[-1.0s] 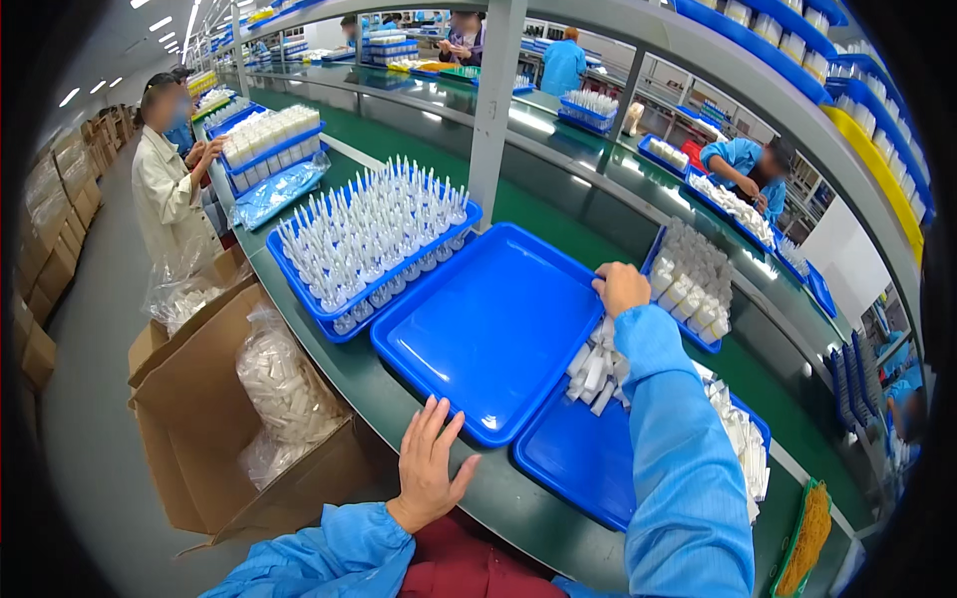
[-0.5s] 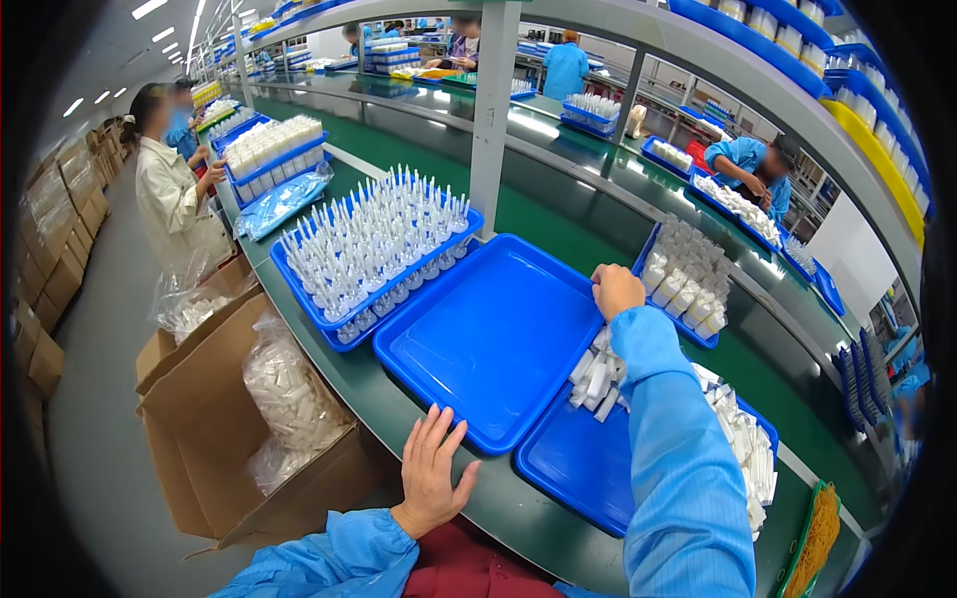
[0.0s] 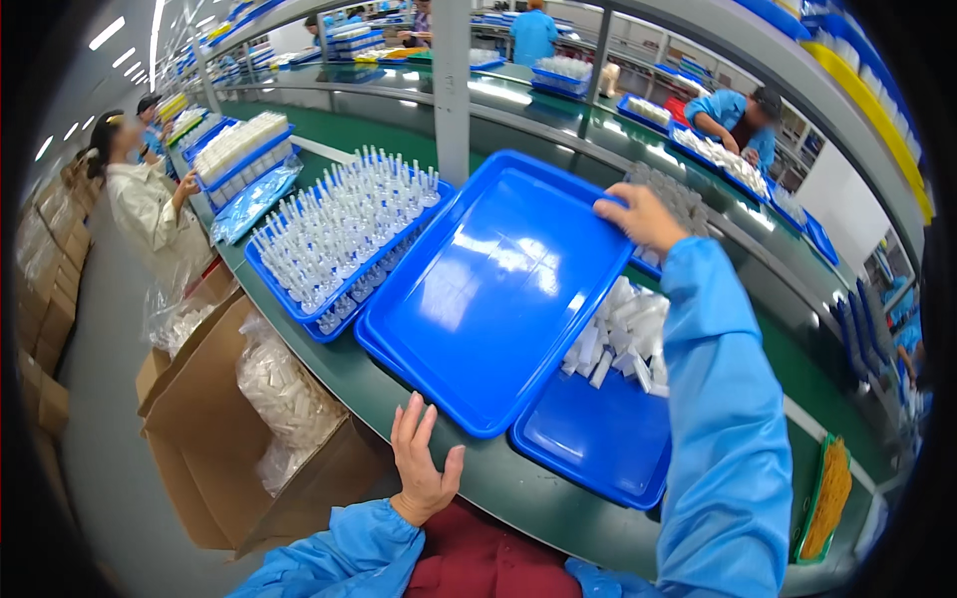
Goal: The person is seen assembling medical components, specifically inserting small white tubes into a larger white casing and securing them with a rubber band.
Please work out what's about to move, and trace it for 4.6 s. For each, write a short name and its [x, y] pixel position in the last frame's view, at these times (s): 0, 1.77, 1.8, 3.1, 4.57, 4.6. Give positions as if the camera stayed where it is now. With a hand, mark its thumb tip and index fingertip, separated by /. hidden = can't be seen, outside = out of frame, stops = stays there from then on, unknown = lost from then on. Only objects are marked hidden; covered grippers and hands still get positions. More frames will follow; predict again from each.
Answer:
empty blue plastic tray: [498, 292] [792, 488] stops
blue tray of clear plastic applicators: [347, 235] [347, 235] [347, 235] [486, 265] [530, 314] [530, 314]
left hand: [456, 445]/[429, 408] [360, 346]/[326, 314] [346, 341]/[311, 312] [330, 356]/[339, 331] [464, 388]/[478, 376] [454, 392]/[471, 380]
right hand: [595, 208]/[600, 202] [758, 556]/[744, 572] [757, 560]/[745, 575] [782, 552]/[787, 542] [627, 367]/[629, 361] [620, 363]/[619, 357]

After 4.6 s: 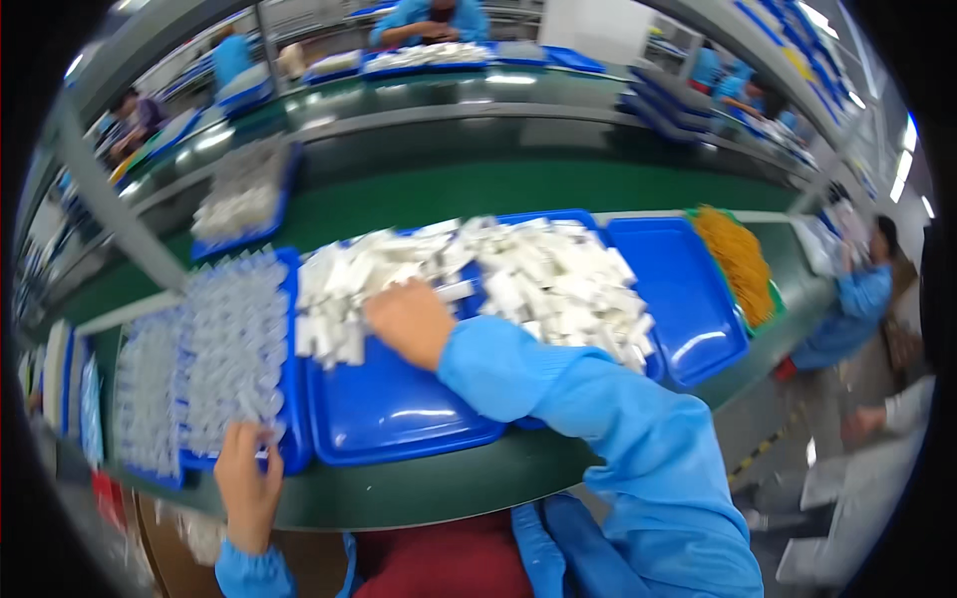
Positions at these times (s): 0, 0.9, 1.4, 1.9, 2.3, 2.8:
small bunch of white-stemmed applicators: hidden [434, 462] [419, 453] [357, 433] [366, 424] [436, 455]
white tube in clear sleeve: hidden [468, 394] [442, 446] [375, 422] [384, 408] [460, 448]
white tube in clear sleeve: hidden hidden hidden hidden [396, 440] [473, 385]
left hand: [268, 453]/[265, 437] [438, 495]/[432, 477] [425, 486]/[428, 471] [370, 457]/[364, 446] [386, 457]/[378, 442] [431, 497]/[455, 475]
right hand: [387, 320]/[383, 316] [468, 358]/[448, 356] [431, 431]/[421, 404] [374, 332]/[359, 309] [405, 461]/[400, 428] [471, 382]/[470, 347]

